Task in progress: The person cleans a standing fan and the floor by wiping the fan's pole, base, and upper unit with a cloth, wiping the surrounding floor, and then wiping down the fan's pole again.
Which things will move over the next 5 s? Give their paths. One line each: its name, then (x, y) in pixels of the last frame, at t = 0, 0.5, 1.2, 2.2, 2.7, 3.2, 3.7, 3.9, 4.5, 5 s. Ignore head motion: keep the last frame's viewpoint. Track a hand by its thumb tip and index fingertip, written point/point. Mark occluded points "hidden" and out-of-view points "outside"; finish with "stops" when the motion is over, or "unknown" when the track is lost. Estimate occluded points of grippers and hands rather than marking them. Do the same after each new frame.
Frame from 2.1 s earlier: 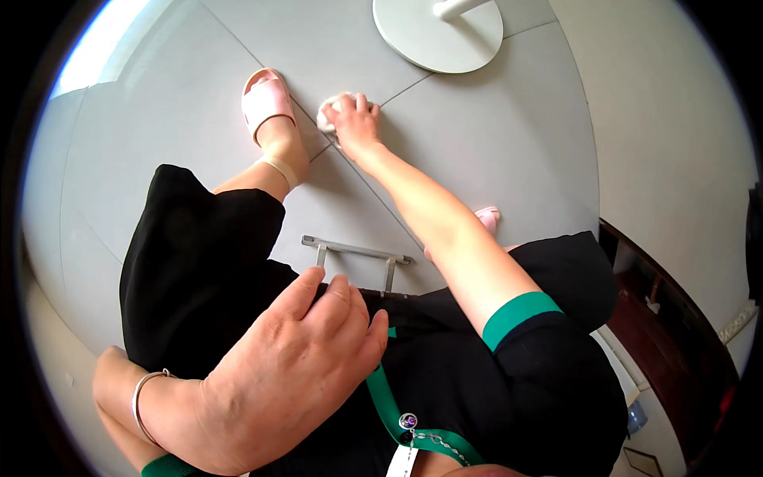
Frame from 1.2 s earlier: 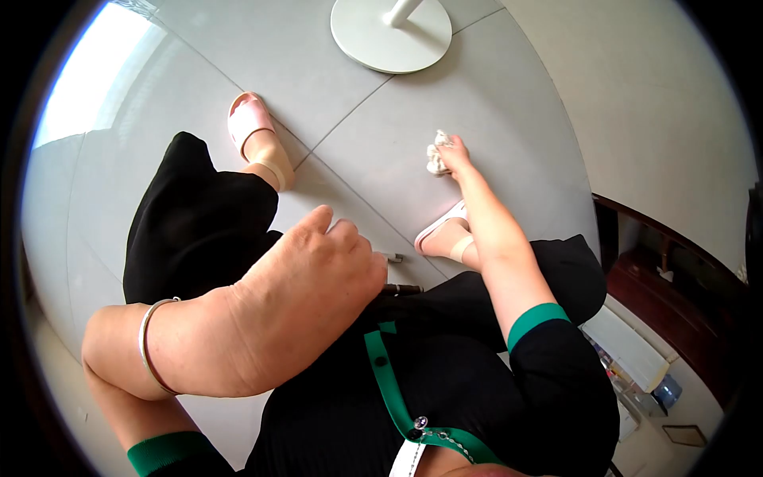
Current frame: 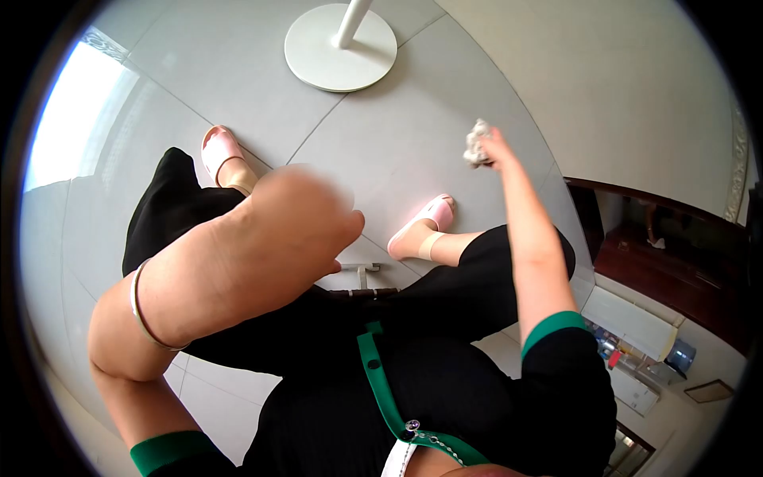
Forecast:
crumpled off-white cloth: (477, 143) (362, 128) (331, 118) (555, 126) (547, 130) (543, 125) (547, 126) (547, 127) (552, 106) (554, 61)
left hand: (320, 268)/(331, 232) (302, 259)/(320, 215) (304, 259)/(321, 228) (298, 153)/(300, 118) (221, 101)/(202, 107) (235, 87)/(220, 90) (261, 74)/(249, 74) (268, 70)/(261, 69) (279, 51)/(277, 52) (490, 10)/(473, 25)
right hand: (476, 137)/(486, 127) (363, 119)/(370, 114) (329, 110)/(339, 109) (561, 113)/(562, 111) (557, 120)/(559, 119) (552, 116)/(557, 112) (554, 123)/(559, 120) (556, 127)/(563, 126) (562, 98)/(557, 98) (592, 60)/(545, 32)

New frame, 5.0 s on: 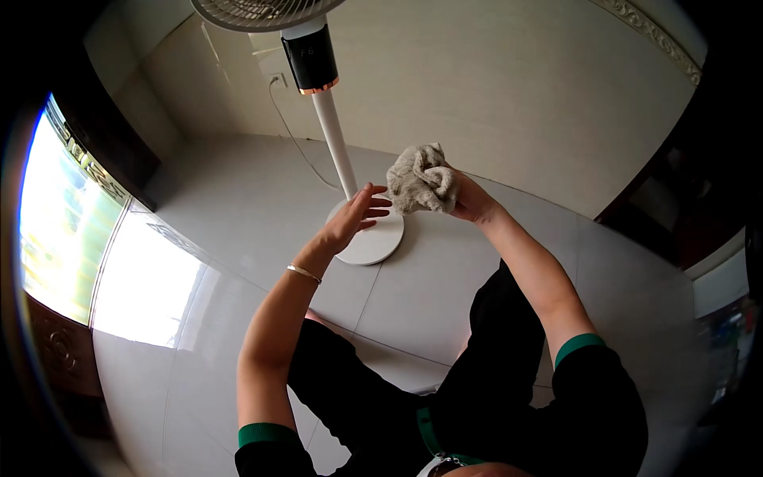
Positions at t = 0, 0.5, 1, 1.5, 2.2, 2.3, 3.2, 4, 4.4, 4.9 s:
crumpled off-white cloth: (421, 179) (395, 193) (391, 189) (370, 197) (349, 104) (338, 103) (348, 103) (337, 115) (329, 119) (342, 165)
left hand: (370, 186)/(385, 191) (410, 225)/(386, 177) (387, 200)/(385, 175) (374, 212)/(368, 182) (339, 152)/(314, 131) (348, 141)/(327, 122) (341, 145)/(327, 126) (326, 160)/(333, 132) stops
right hand: (434, 157)/(409, 166) (399, 183)/(393, 174) (393, 181)/(393, 176) (358, 231)/(370, 174) (340, 105)/(348, 97) (329, 107)/(340, 95) (335, 105)/(348, 100) (323, 119)/(338, 106) (324, 125)/(329, 110) (339, 171)/(339, 155)

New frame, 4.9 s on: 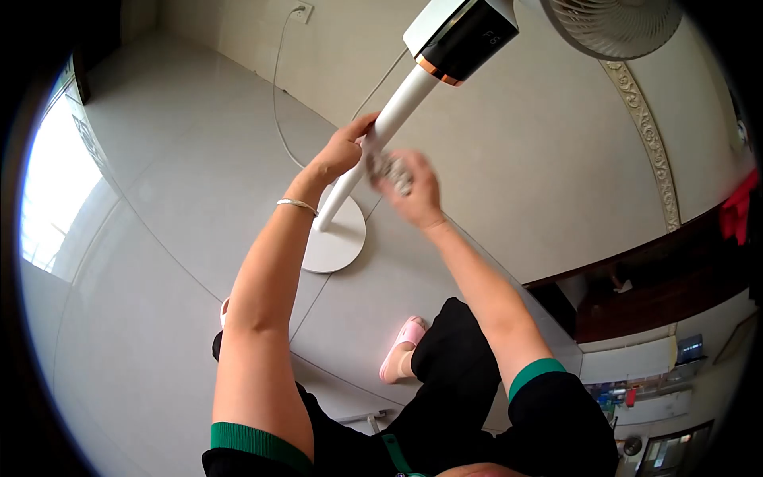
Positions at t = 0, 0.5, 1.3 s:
crumpled off-white cloth: (390, 172) (373, 203) (469, 192)
left hand: (363, 145)/(382, 117) (354, 150)/(377, 120) (330, 169)/(328, 156)
right hand: (381, 178)/(393, 159) (366, 207)/(379, 190) (474, 182)/(463, 174)

